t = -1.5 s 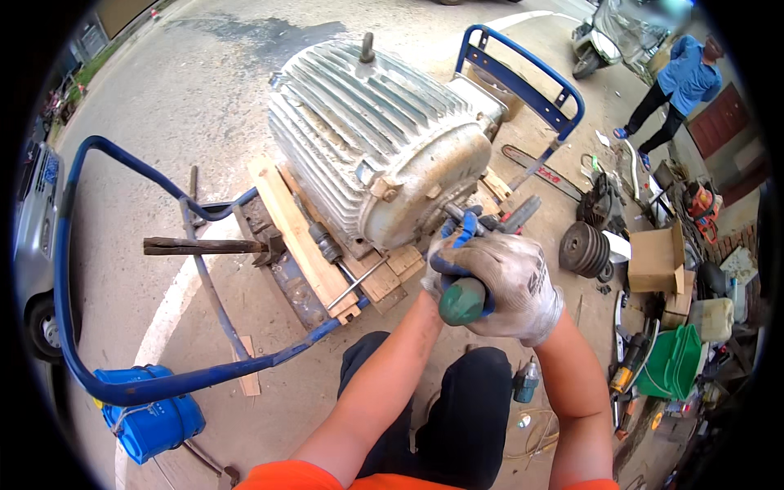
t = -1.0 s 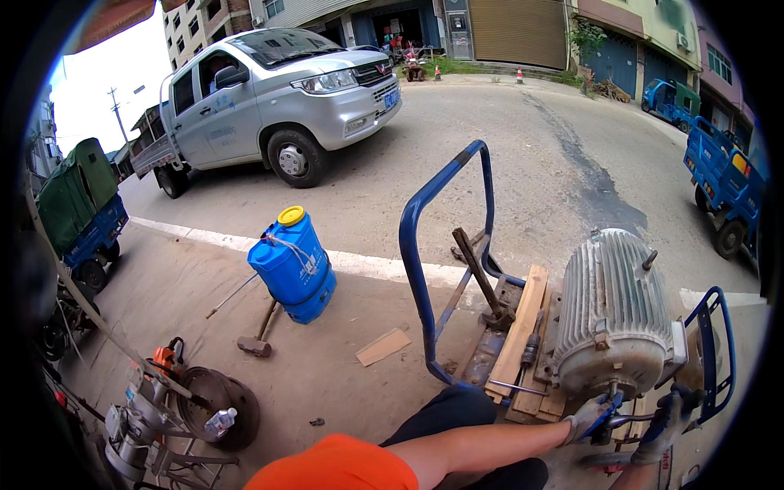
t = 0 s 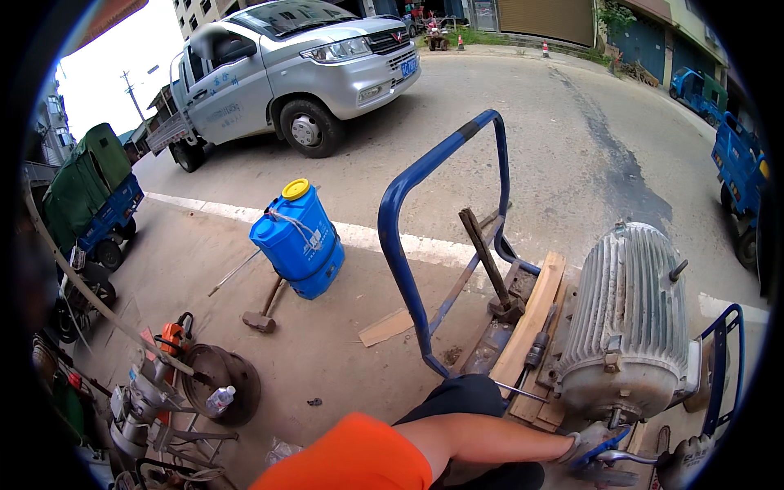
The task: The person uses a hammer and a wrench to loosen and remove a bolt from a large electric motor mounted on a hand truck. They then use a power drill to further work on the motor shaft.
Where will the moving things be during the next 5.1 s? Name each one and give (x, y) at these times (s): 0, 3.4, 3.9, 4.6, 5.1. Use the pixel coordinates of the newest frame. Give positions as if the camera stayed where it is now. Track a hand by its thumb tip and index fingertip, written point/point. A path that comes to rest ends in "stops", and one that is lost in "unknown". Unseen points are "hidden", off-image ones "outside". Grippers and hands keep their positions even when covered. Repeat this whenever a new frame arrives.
ratchet wrench with socket: (631, 457) (640, 457) (639, 459) (637, 457) (617, 482)
left hand: (625, 430)/(615, 451) (639, 431)/(630, 445) (636, 439)/(632, 450) (634, 428)/(627, 447) (613, 451)/(607, 472)

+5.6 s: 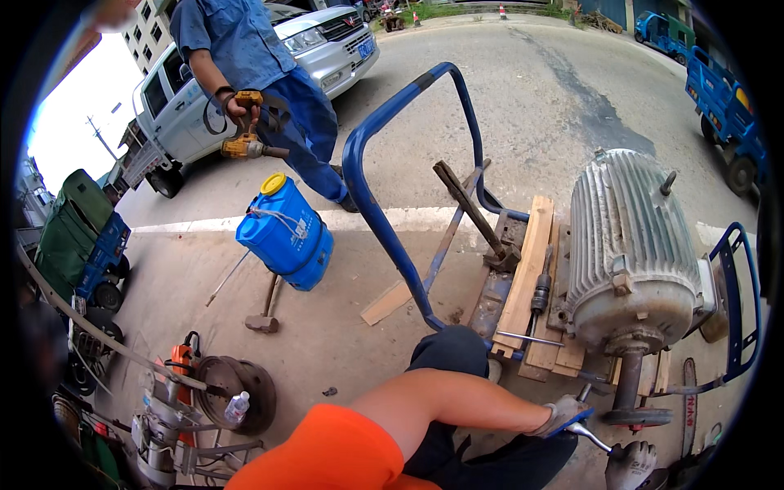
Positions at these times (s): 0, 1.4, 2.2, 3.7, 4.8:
ratchet wrench with socket: (592, 437) (601, 396) (584, 358) (586, 355) (599, 357)
yellow impact wrench with strap: (245, 132) (245, 132) (234, 178) (249, 335) (317, 383)
left hand: (592, 407)/(583, 416) (604, 352)/(600, 365) (223, 203)/(254, 186) (228, 345)/(263, 329) (295, 387)/(319, 388)
right hand: (616, 439)/(624, 451) (641, 407)/(651, 407) (618, 378)/(634, 360) (624, 373)/(639, 354) (629, 372)/(641, 361)

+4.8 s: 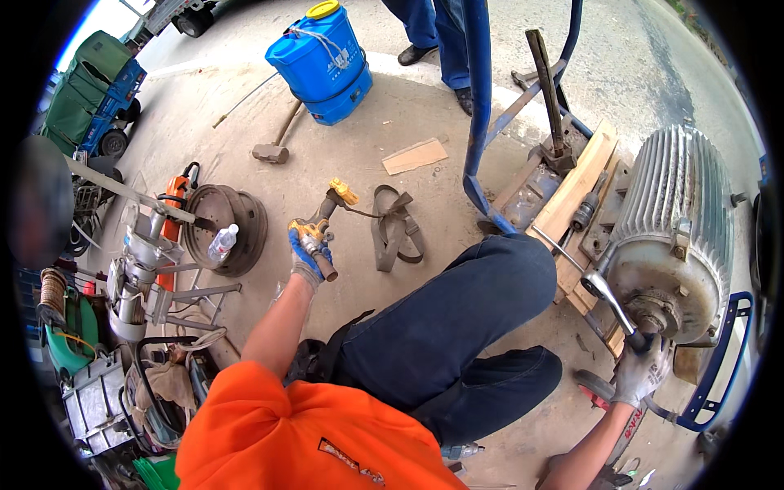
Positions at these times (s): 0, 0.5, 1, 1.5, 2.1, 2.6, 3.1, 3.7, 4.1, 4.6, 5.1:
ratchet wrench with socket: (616, 309) (617, 314) (639, 344) (622, 422) (647, 406) (643, 397) (648, 395) (638, 393) (617, 383) (625, 386) (637, 392)
yellow impact wrench with strap: (317, 224) (314, 263) (343, 258) stops
left hand: (291, 227)/(317, 231) (302, 263)/(309, 272) (331, 212)/(331, 210) (596, 394)/(589, 391) (593, 346)/(587, 344) (636, 347)/(639, 365) (641, 348)/(643, 363) (646, 348)/(652, 360) (643, 349)/(641, 363) stops
right hand: (634, 342)/(649, 339) (638, 348)/(654, 337) (660, 373)/(676, 362) (657, 443)/(663, 453) (662, 440)/(667, 440) (671, 419)/(678, 420) (677, 416)/(682, 414) (652, 412)/(658, 409) (610, 396)/(615, 395) (624, 401)/(632, 396) (651, 410)/(659, 408)

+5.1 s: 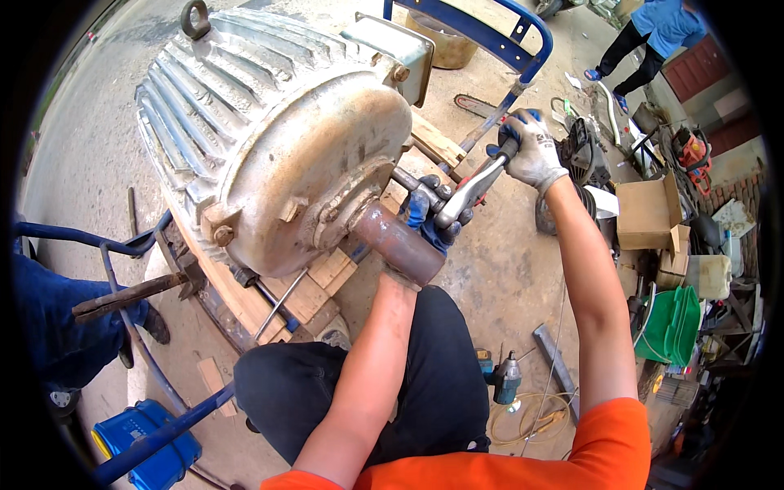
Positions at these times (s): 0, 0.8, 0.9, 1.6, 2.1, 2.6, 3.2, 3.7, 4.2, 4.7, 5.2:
ratchet wrench with socket: (473, 185) (479, 178) (479, 178) (491, 167) (468, 168) (450, 181) (467, 174) (467, 171) (470, 218) (501, 188) (527, 133)
left hand: (414, 195)/(432, 179) (411, 192)/(426, 177) (416, 194)/(432, 176) (426, 188)/(449, 173) (437, 230)/(413, 196) (446, 225)/(429, 187) (453, 223)/(435, 196) (457, 220)/(436, 197) (436, 275)/(444, 214) (456, 247)/(448, 200) (457, 224)/(456, 197)
right hand: (506, 147)/(506, 134) (548, 52)/(544, 40) (545, 51)/(536, 40) (552, 72)/(543, 54) (524, 80)/(512, 67) (531, 73)/(520, 80) (542, 71)/(527, 71) (540, 65)/(528, 76) (599, 106)/(574, 111) (627, 106)/(594, 97) unknown

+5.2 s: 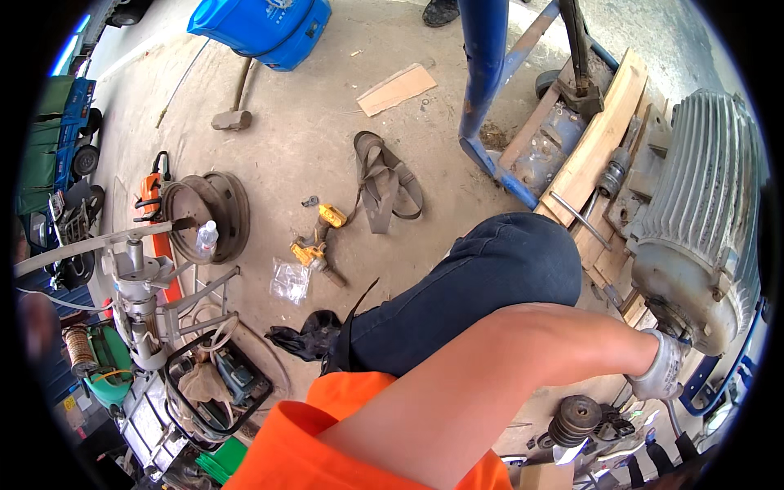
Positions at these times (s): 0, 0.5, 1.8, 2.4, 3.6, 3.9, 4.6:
ratchet wrench with socket: (673, 416) (668, 420) (483, 404) stops
teal impact wrench: hidden hidden (439, 382) (526, 447) (459, 388) hidden hidden
black battery pack: hidden hidden (472, 374) (527, 419) (581, 415) (578, 465) (576, 432)
left hand: (647, 387)/(658, 383) (644, 386)/(654, 382) (604, 386)/(630, 389) (510, 425)/(541, 415) (549, 418)/(575, 381) (531, 456)/(573, 414) (312, 228)/(299, 215)

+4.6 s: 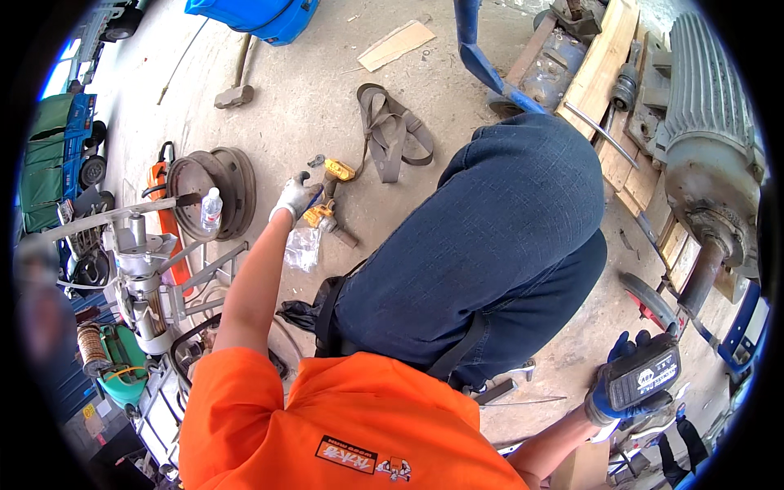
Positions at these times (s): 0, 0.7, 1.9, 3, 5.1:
yellow impact wrench with strap: (325, 206) (311, 200) (296, 174) (294, 177) (559, 9)
black battery pack: (642, 372) (676, 288) (370, 63) (409, 73) (299, 147)
left hand: (318, 185)/(305, 175) (322, 190)/(315, 185) (331, 167)/(323, 135) (326, 168)/(314, 133) (275, 206)/(343, 60)
right hand: (666, 398)/(668, 334) (693, 311)/(693, 252) (354, 145)/(431, 32) (441, 20)/(437, 18) (522, 26)/outside

